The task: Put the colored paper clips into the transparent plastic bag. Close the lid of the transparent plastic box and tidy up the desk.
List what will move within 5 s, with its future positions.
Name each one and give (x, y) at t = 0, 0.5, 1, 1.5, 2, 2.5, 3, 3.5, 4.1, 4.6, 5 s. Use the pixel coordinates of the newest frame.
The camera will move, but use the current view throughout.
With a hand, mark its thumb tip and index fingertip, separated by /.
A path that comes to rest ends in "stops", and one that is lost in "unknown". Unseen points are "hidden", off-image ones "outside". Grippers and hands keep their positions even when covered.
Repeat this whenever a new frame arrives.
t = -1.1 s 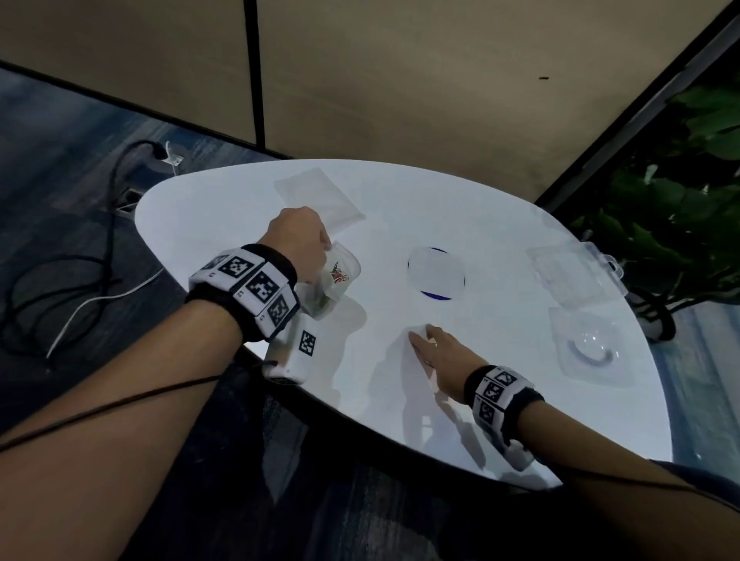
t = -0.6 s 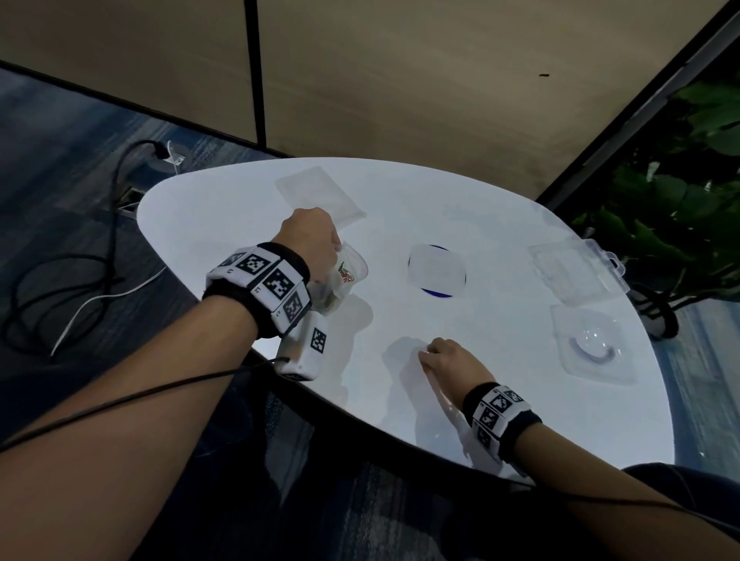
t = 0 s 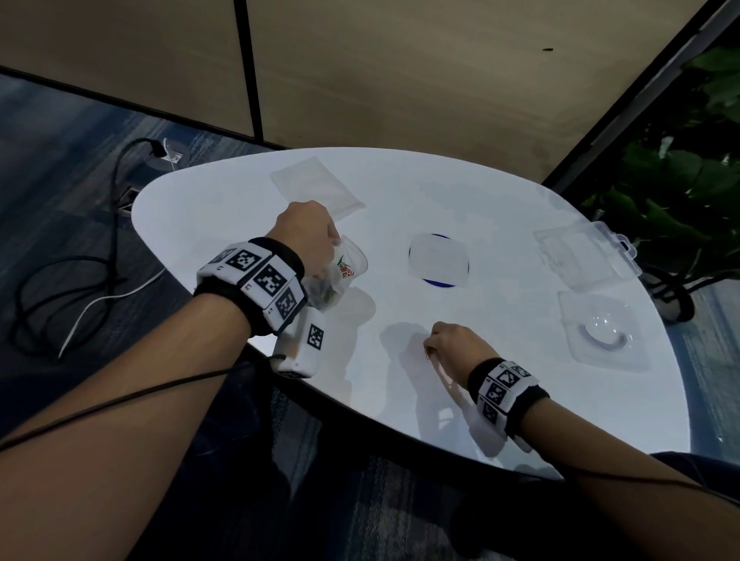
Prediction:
transparent bag of colored paper clips: (336, 274) (341, 275) (349, 279) (372, 290) (379, 291) (388, 304) (392, 306) (385, 309) (393, 274) stops
flat translucent plastic sheet: (316, 189) (316, 189) (316, 189) (316, 189) (316, 189) (316, 189) (316, 189) (316, 189) (316, 189) (386, 198) (491, 233)
transparent plastic box: (585, 256) (585, 256) (585, 256) (585, 256) (585, 256) (585, 256) (585, 256) (585, 256) (585, 256) (556, 260) (496, 290)
left hand: (321, 241)/(335, 245) (325, 241)/(339, 245) (338, 246)/(353, 251) (369, 251)/(381, 263) (373, 253)/(384, 265) (391, 261)/(400, 273) (380, 277)/(388, 272) (373, 264)/(373, 275) (333, 232)/(338, 220) (379, 206)/(384, 201) (472, 227)/(491, 224)
right hand: (441, 347)/(432, 353) (436, 338)/(439, 342) (437, 314)/(441, 322) (403, 275)/(403, 267) (457, 360)/(448, 362) (413, 297)/(420, 295) (397, 270)/(404, 277) (394, 266)/(395, 269) (525, 271)/(527, 262) (529, 284)/(529, 271) (528, 298)/(516, 293)

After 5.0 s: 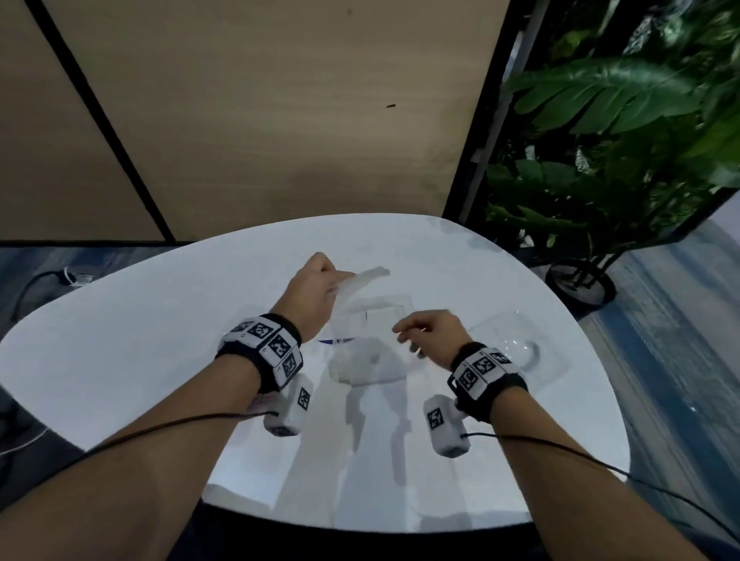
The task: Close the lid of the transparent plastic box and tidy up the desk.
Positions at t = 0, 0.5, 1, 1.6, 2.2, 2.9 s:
flat translucent plastic sheet: (356, 283) (386, 330) hidden hidden hidden hidden
transparent plastic box: (372, 339) (388, 338) (385, 339) (366, 349) (376, 366) (363, 371)
transparent lid with round dome: (519, 352) (505, 347) (494, 283) (381, 327) (380, 350) (368, 354)
left hand: (330, 285)/(350, 276) (380, 341)/(391, 337) (353, 322)/(370, 311) (342, 331)/(327, 314) (342, 350)/(325, 332) (326, 357)/(317, 339)
right hand: (409, 337)/(395, 335) (489, 366)/(537, 329) (518, 288)/(522, 284) (409, 318)/(419, 310) (420, 343)/(422, 333) (412, 361)/(412, 346)

